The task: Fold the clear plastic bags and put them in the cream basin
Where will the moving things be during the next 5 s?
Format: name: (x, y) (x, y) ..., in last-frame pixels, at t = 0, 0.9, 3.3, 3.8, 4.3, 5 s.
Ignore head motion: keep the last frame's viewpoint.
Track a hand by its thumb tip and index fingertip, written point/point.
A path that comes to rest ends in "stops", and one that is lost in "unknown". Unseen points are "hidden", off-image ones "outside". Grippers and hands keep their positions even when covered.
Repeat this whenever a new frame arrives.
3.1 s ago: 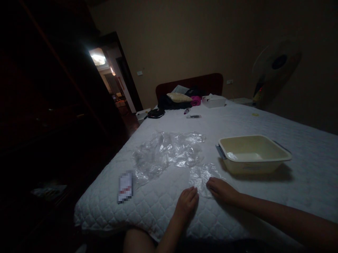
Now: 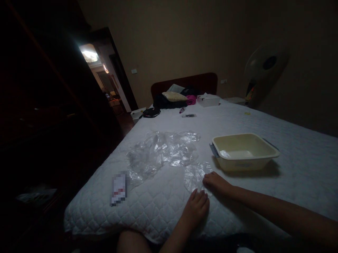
clear plastic bag: (198, 178) (202, 180) (200, 178) (201, 179) (201, 180) (201, 185)
left hand: (207, 205)/(210, 201) (208, 205)/(211, 200) (203, 201)/(207, 194) (184, 184)/(185, 191) unknown
right hand: (207, 184)/(206, 187) (222, 177)/(219, 175) (212, 174)/(214, 174) (217, 186)/(225, 193) (215, 189)/(220, 192) (220, 180)/(226, 183)

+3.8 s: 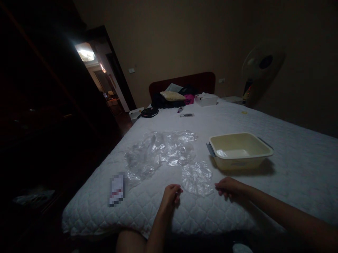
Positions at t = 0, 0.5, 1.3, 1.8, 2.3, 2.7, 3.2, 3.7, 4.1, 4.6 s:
clear plastic bag: (198, 179) (198, 179) (197, 184) (197, 185) (197, 185) (197, 188) stops
right hand: (213, 185)/(221, 192) (210, 188)/(216, 191) (216, 179)/(222, 183) (206, 173)/(209, 173) (206, 174)/(207, 172) (207, 174)/(207, 172) (209, 174)/(208, 174) (205, 173)/(202, 172) (205, 180)/(203, 179) (211, 175)/(218, 183)

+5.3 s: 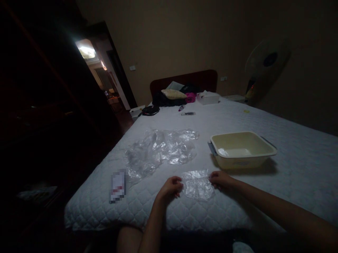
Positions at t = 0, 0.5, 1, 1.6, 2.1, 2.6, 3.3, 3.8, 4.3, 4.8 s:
clear plastic bag: (197, 185) (196, 183) (196, 182) (197, 182) (196, 182) (197, 182) (199, 189) (198, 193) (200, 196) (200, 195)
left hand: (183, 184)/(182, 181) (184, 184)/(181, 178) (186, 182)/(182, 178) (184, 177)/(182, 178) (184, 178)/(181, 179) (184, 178)/(183, 175) (182, 185)/(187, 183) (182, 196)/(187, 192) (184, 202)/(189, 191) (189, 210)/(195, 199)
right hand: (207, 179)/(212, 180) (205, 178)/(211, 179) (207, 180)/(209, 178) (205, 175)/(209, 176) (205, 174)/(208, 175) (208, 175)/(210, 174) (218, 187)/(215, 189) (221, 193)/(210, 191) (224, 195)/(210, 191) (214, 197)/(203, 188)

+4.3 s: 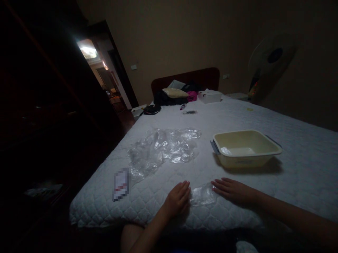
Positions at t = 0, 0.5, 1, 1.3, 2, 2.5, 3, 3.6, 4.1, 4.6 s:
clear plastic bag: (202, 195) (202, 194) (203, 194) (204, 189) (203, 186) (203, 184) (203, 185) (201, 174) (201, 174) (198, 175)
left hand: (186, 200)/(191, 190) (192, 208)/(197, 197) (191, 212)/(197, 201) (191, 211)/(196, 199) (198, 198)/(202, 192) (199, 189)/(201, 185) (200, 186)/(201, 183) (196, 178)/(196, 181) stops
right hand: (226, 194)/(212, 190) (216, 195)/(205, 187) (222, 215)/(207, 197) (220, 185)/(212, 175) (210, 189)/(204, 187) (212, 187)/(204, 181) (211, 186)/(206, 182) (207, 176)/(207, 176) (207, 175)/(206, 174) (205, 183)/(198, 175)

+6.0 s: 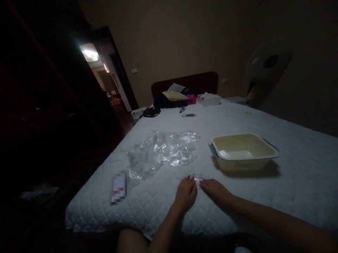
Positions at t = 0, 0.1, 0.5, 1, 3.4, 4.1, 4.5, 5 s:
clear plastic bag: (198, 181) (198, 181) (201, 181) (199, 179) (222, 151) hidden hidden hidden
clear plastic bag: hidden hidden hidden hidden (181, 153) (176, 154) (179, 157) (186, 162)
left hand: (195, 189)/(197, 181) (195, 190)/(196, 180) (197, 183)/(197, 180) (196, 177)/(196, 178) (193, 176)/(194, 178) (172, 176)/(174, 179) (173, 177)/(175, 179) (184, 166)/(182, 161)
right hand: (205, 189)/(199, 187) (205, 187)/(199, 186) (203, 174)/(201, 177) (202, 172)/(203, 172) (218, 143)/(216, 143) (185, 162)/(180, 161) (191, 164)/(190, 166) (193, 154)/(192, 151)

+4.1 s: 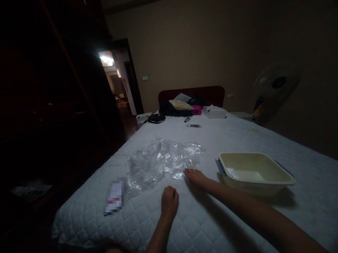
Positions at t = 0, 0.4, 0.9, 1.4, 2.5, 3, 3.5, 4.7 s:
clear plastic bag: (181, 167) (184, 170) (193, 178) (198, 189) (205, 191) (200, 200) (207, 193) hidden
left hand: (175, 191)/(177, 194) (176, 192)/(178, 195) (191, 182)/(188, 176) (186, 178)/(191, 186) (189, 187)/(189, 183) (194, 193)/(194, 187) (182, 184)/(185, 186) unknown
right hand: (190, 177)/(185, 175) (197, 180)/(195, 182) (201, 170)/(200, 167) (202, 178)/(201, 179) (210, 175)/(210, 179) (201, 187)/(200, 179) (208, 177)/(207, 180) (210, 174)/(212, 168)

